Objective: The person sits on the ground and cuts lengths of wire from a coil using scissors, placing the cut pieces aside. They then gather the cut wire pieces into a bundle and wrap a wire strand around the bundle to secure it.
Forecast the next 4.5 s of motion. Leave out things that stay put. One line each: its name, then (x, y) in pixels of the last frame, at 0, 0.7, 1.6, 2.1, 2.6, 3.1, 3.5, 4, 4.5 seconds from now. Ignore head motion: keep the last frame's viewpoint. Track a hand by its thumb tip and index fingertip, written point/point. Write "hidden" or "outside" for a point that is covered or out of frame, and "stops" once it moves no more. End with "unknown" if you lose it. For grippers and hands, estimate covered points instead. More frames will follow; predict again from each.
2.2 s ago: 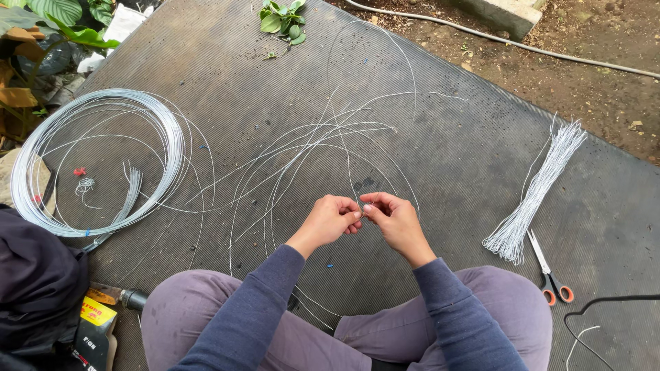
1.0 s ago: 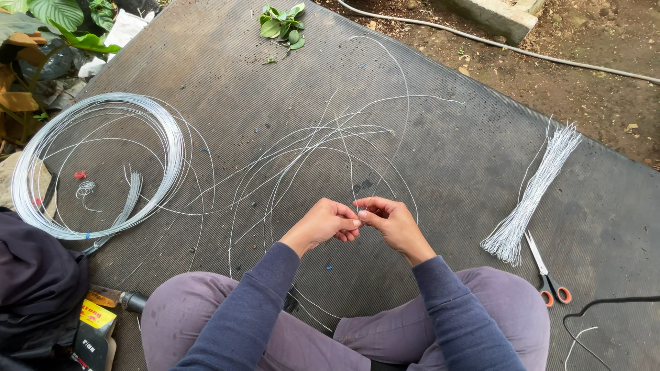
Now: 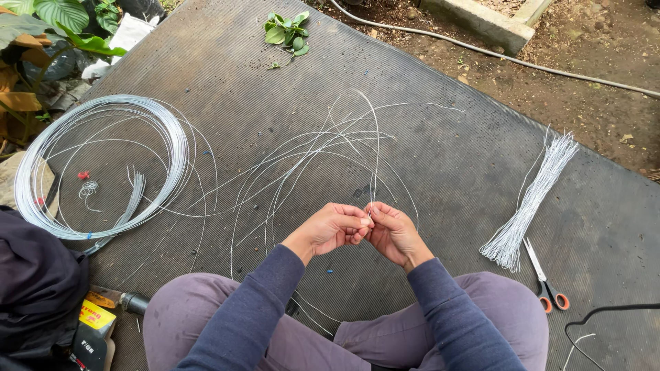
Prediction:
thin silver wire strand: (372, 196) (373, 197) (372, 192) (375, 195) (375, 192) (381, 193) (378, 192) (364, 195) (359, 195)
left hand: (365, 219)/(368, 222) (363, 214)/(367, 220) (361, 211)/(364, 218) (364, 216)/(367, 223) (364, 213)/(366, 218) (367, 215)/(369, 219) (367, 212)/(368, 217) (353, 193)/(359, 181) (350, 193)/(362, 186)
right hand: (376, 207)/(368, 210) (372, 205)/(370, 207) (373, 202)/(368, 202) (373, 206)/(371, 206) (372, 206)/(371, 207) (379, 207)/(377, 207) (377, 202)/(373, 203) (367, 208)/(366, 211) (361, 219)/(360, 222)

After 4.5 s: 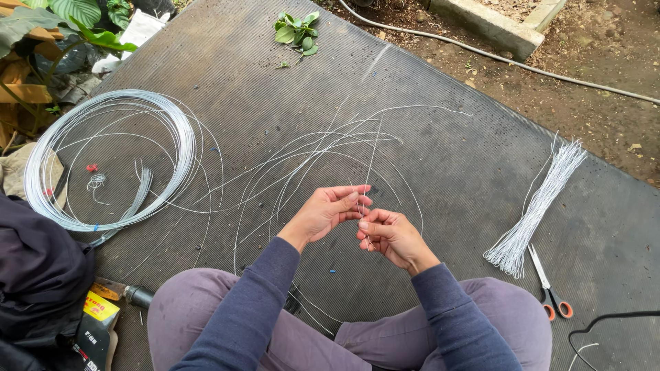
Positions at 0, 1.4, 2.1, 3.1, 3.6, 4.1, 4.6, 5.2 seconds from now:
thin silver wire strand: (364, 196) (342, 186) (344, 185) (324, 182) (312, 180) (294, 178) (281, 174) (315, 181)
left hand: (355, 194)/(367, 188) (345, 180)/(349, 184) (342, 183)/(347, 186) (322, 172)/(329, 178) (307, 165)/(314, 173) (286, 164)/(294, 169) (270, 163)/(279, 168) (311, 175)/(319, 184)
right hand: (365, 220)/(364, 223) (363, 224)/(356, 226) (357, 230)/(355, 233) (349, 237)/(349, 242) (346, 246)/(346, 251) (348, 244)/(348, 247) (343, 243)/(342, 246) (344, 232)/(340, 228)

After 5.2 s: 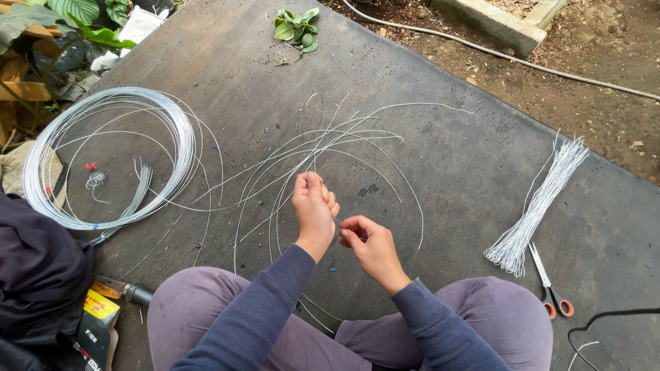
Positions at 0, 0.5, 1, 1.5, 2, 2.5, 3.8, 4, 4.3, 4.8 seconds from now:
thin silver wire strand: (315, 179) (306, 177) (312, 176) (308, 169) (299, 168) (299, 172) (293, 178) (307, 178) (309, 172) (294, 176)
left hand: (311, 174)/(319, 182) (302, 171)/(311, 179) (309, 174)/(318, 184) (307, 164)/(317, 171) (295, 159)/(305, 166) (295, 159)/(305, 168) (274, 157)/(284, 159) (293, 153)/(301, 152) (287, 156)/(295, 158) (273, 154)/(280, 153)
right hand: (344, 230)/(340, 227) (341, 229)/(338, 222) (348, 220)/(347, 220) (345, 225)/(345, 223) (342, 239)/(342, 235) (342, 243)/(342, 242) (357, 216)/(358, 212) (374, 206)/(375, 204) (374, 207)/(374, 203) (340, 233)/(341, 230)

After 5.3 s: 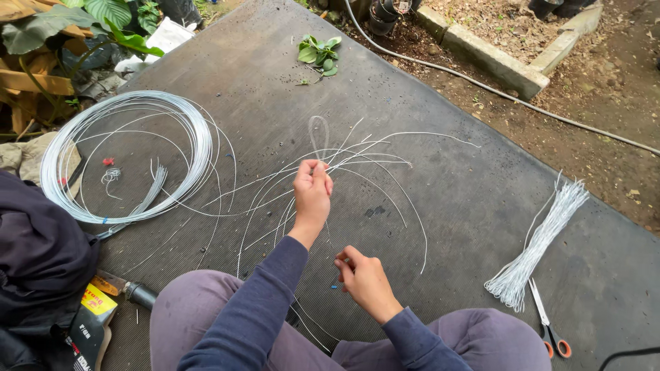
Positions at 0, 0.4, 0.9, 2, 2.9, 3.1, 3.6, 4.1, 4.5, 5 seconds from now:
thin silver wire strand: (321, 180) (392, 202) (395, 217) (395, 213) (400, 223) (397, 221) (399, 222) (399, 225) (398, 225) (396, 218)
left hand: (321, 164)/(327, 166) (385, 199)/(388, 206) (392, 225)/(393, 233) (391, 215)/(396, 222) (397, 222)/(399, 233) (393, 221)/(396, 232) (395, 222)/(396, 233) (396, 224)/(397, 235) (395, 225)/(397, 235) (393, 219)/(394, 230)
right hand: (336, 261)/(336, 260) (396, 218)/(387, 204) (408, 213)/(402, 205) (405, 212)/(403, 207) (416, 214)/(419, 213) (417, 215)/(419, 212) (421, 212)/(424, 212) (426, 210)/(426, 210) (432, 209)/(429, 209) (418, 211)/(417, 208)

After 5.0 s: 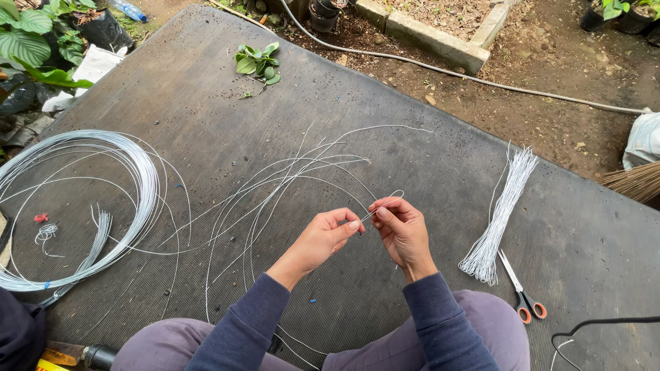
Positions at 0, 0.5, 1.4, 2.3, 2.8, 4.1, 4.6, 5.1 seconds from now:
thin silver wire strand: (362, 220) (359, 217) (343, 217) (332, 222) (304, 228) (323, 217) (327, 219) (325, 228)
left hand: (358, 222)/(361, 232) (356, 220)/(354, 223) (337, 219)/(333, 225) (339, 220)/(337, 225) (336, 220)/(332, 224) (327, 212)/(321, 220) (329, 215)/(327, 218) (333, 226)/(329, 230)
right hand: (382, 209)/(380, 206) (384, 203)/(392, 189) (373, 215)/(375, 209) (355, 221)/(355, 213) (350, 229)/(350, 223) (372, 215)/(372, 213) (360, 220)/(355, 214) (357, 231)/(350, 228)

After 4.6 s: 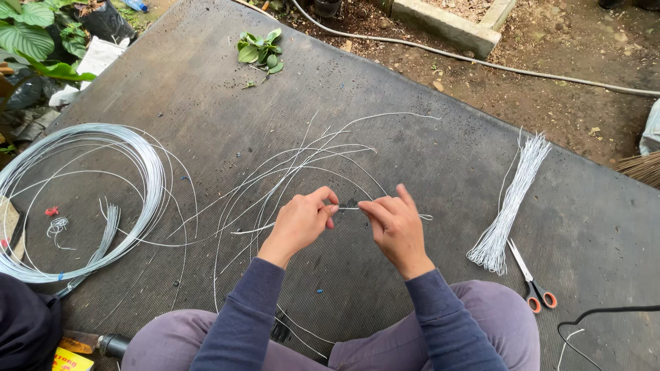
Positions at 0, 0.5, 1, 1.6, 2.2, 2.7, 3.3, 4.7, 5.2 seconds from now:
thin silver wire strand: (333, 209) (330, 218) (356, 215) (371, 207) (391, 203) (401, 204) (405, 195) (428, 224) (517, 192)
left hand: (335, 205)/(333, 208) (339, 217)/(335, 220) (339, 212)/(340, 215) (338, 204)/(339, 210) (333, 200)/(333, 206) (334, 197)/(333, 203) (328, 197)/(326, 203) (343, 220)/(341, 222) (365, 239)/(376, 204)
right hand: (366, 210)/(361, 204) (364, 222)/(356, 219) (373, 216)/(364, 214) (380, 208)/(376, 204) (378, 203)/(377, 200) (381, 201)/(380, 198) (399, 192)/(397, 190) (465, 228)/(462, 221) (510, 220)/(509, 211)

